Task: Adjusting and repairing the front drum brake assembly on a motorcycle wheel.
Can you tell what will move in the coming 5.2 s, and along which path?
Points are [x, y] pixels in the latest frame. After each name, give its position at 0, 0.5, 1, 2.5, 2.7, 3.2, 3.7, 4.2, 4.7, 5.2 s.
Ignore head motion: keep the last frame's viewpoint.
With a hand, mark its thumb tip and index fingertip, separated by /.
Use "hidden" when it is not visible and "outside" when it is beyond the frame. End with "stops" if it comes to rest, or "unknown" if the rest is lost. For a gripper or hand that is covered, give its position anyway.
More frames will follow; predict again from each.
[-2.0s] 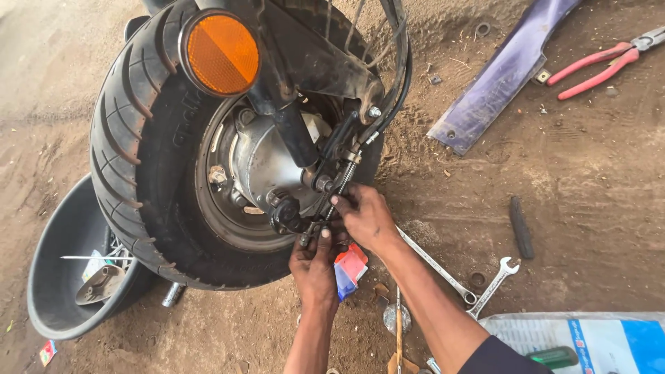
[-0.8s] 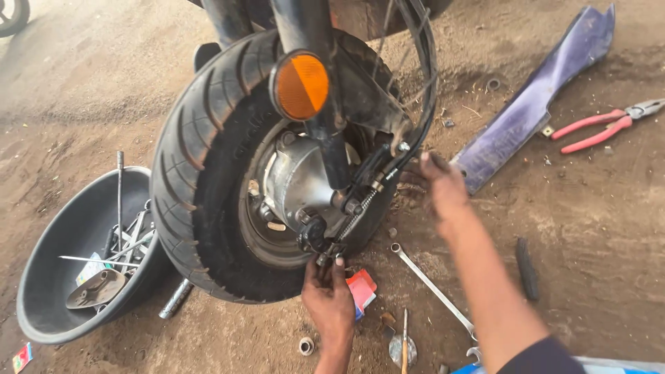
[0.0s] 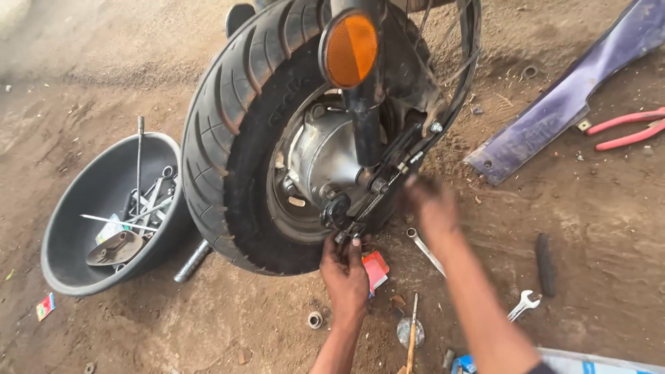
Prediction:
black brake cable with spring and metal end: [416, 158] [417, 160] [419, 157] [424, 147] [427, 146] [426, 147] [421, 151] stops
left hand: [355, 241]/[349, 228] [357, 242]/[350, 228] [359, 242]/[352, 228] [359, 238]/[351, 225] [361, 237]/[355, 226] [362, 236]/[358, 223] [372, 230]/[363, 221] [363, 234]/[358, 227] [370, 235]/[362, 227] [370, 234]/[364, 226]
right hand: [402, 187]/[398, 187] [369, 209]/[363, 205] [378, 205]/[374, 203] [394, 187]/[391, 181] [397, 188]/[397, 181] [393, 188]/[393, 177] [390, 189]/[389, 186] stops

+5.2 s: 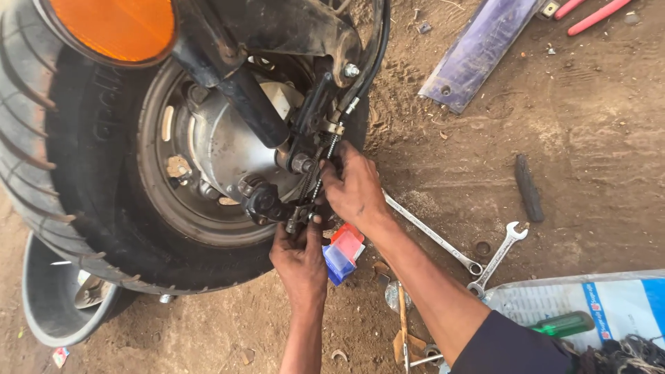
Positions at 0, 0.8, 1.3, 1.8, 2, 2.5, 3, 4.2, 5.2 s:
black brake cable with spring and metal end: [351, 106] [345, 107] [339, 108] [326, 111] [319, 111] [319, 110] [322, 116] [324, 109] [350, 98]
left hand: [316, 218]/[309, 210] [311, 217]/[299, 206] [311, 217]/[302, 207] [304, 214]/[300, 208] [302, 214]/[300, 211] [304, 213]/[303, 211] [302, 217]/[304, 216] [304, 218]/[301, 212] [308, 210]/[300, 202]
right hand: [325, 161]/[324, 158] [323, 166]/[318, 159] [317, 168]/[314, 165] [312, 176]/[310, 174] [349, 123]/[346, 116] [338, 120]/[341, 105] [318, 155]/[313, 153] [322, 162]/[315, 174] [451, 114]/[446, 108]

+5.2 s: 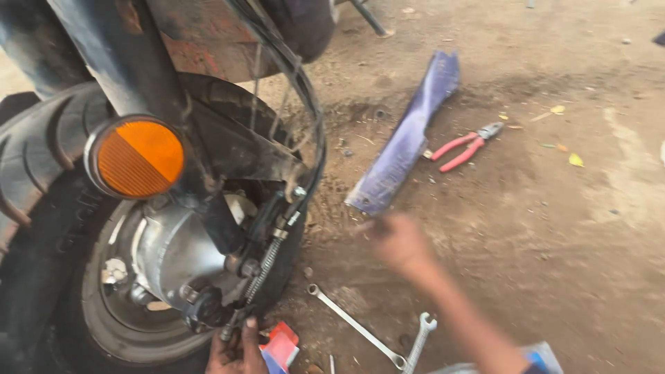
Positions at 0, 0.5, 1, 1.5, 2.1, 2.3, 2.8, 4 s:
red-handled pliers: [470, 143] [452, 125] [467, 214] [371, 294] [362, 281] [338, 271] [318, 257] [317, 265]
black brake cable with spring and metal end: [294, 218] [276, 221] [276, 221] [276, 221] [283, 225] [284, 218] stops
left hand: [250, 321]/[241, 313] [271, 342]/[258, 337] [319, 251]/[310, 231] [312, 254]/[312, 251] [292, 210]/[299, 207] [294, 202]/[309, 204] [302, 203]/[312, 204] [304, 205]/[308, 201]
right hand: [372, 227]/[367, 222] [434, 147]/[458, 141] [466, 207]/[466, 211] [375, 324]/[365, 297] [384, 322]/[366, 292] [361, 296]/[355, 289] [333, 285]/[333, 278] [337, 294]/[338, 288]

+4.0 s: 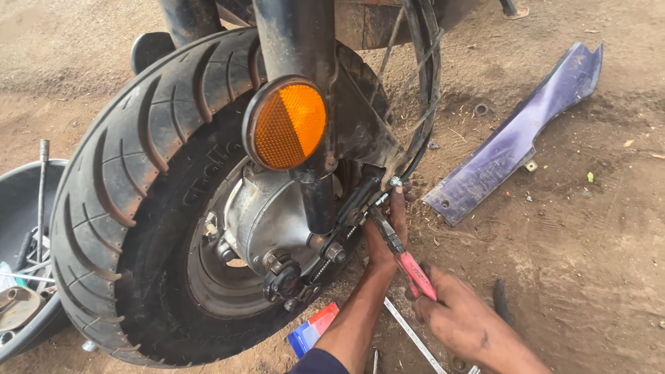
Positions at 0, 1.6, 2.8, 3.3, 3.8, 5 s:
red-handled pliers: [409, 265] [489, 334] [395, 270] [408, 272] [472, 313] [415, 265]
left hand: [399, 193]/[403, 189] [393, 185]/[400, 190] [398, 192]/[400, 188] [398, 192]/[404, 190] [396, 198]/[400, 199] [360, 228]/[377, 210]
right hand: [419, 300]/[420, 294] [492, 334]/[480, 325] [395, 305]/[400, 274] [411, 307]/[408, 301] [483, 326]/[465, 316] [418, 288]/[419, 272]

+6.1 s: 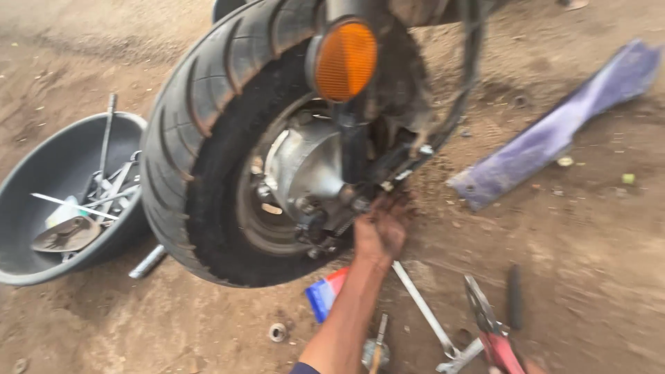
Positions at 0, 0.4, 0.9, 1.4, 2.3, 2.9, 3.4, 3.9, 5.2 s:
red-handled pliers: [439, 307] [442, 327] [463, 298] [425, 240] [406, 248] [430, 314] [466, 290] [414, 240] [454, 273]
black brake cable with spring and metal end: [403, 175] [396, 177] [402, 181] [404, 180] [405, 180] [412, 190] [403, 180] [407, 179] [408, 183]
left hand: [376, 196]/[392, 181] [396, 198]/[400, 189] [413, 190]/[412, 182] [378, 206]/[385, 204] [386, 203]/[385, 204] [393, 209]/[386, 200] [386, 201]/[381, 194] [386, 199]/[386, 199] [392, 203]/[392, 202]

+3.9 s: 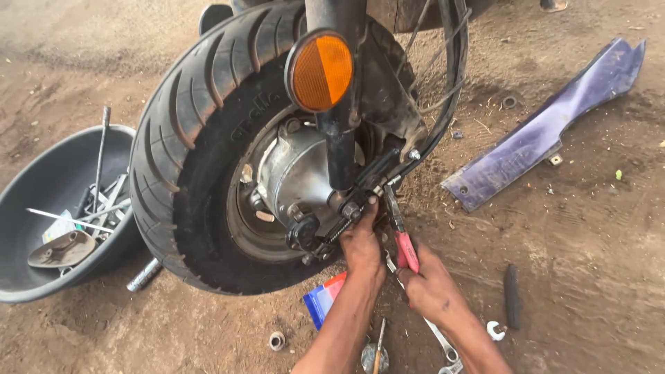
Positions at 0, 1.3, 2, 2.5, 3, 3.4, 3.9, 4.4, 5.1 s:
red-handled pliers: [403, 242] [445, 274] [454, 300] [406, 240] [412, 240] [413, 238] [416, 237] [425, 240] [422, 243]
black brake cable with spring and metal end: [394, 181] [395, 185] [409, 175] [417, 174] [418, 176] [418, 180] [416, 180] [421, 178] [422, 177]
left hand: [374, 201]/[375, 201] [380, 205]/[380, 205] [427, 156]/[436, 158] [438, 154]/[446, 156] [437, 158]/[445, 163] [436, 159]/[447, 164] [443, 169]/[463, 166] [404, 192]/[406, 202] [407, 189]/[407, 193]
right hand: [402, 272]/[403, 264] [444, 310]/[440, 295] [453, 330]/[447, 302] [393, 319]/[394, 297] [416, 286]/[417, 271] [416, 288]/[423, 268] [420, 300]/[418, 275] [422, 272]/[417, 239] [419, 271]/[411, 243]

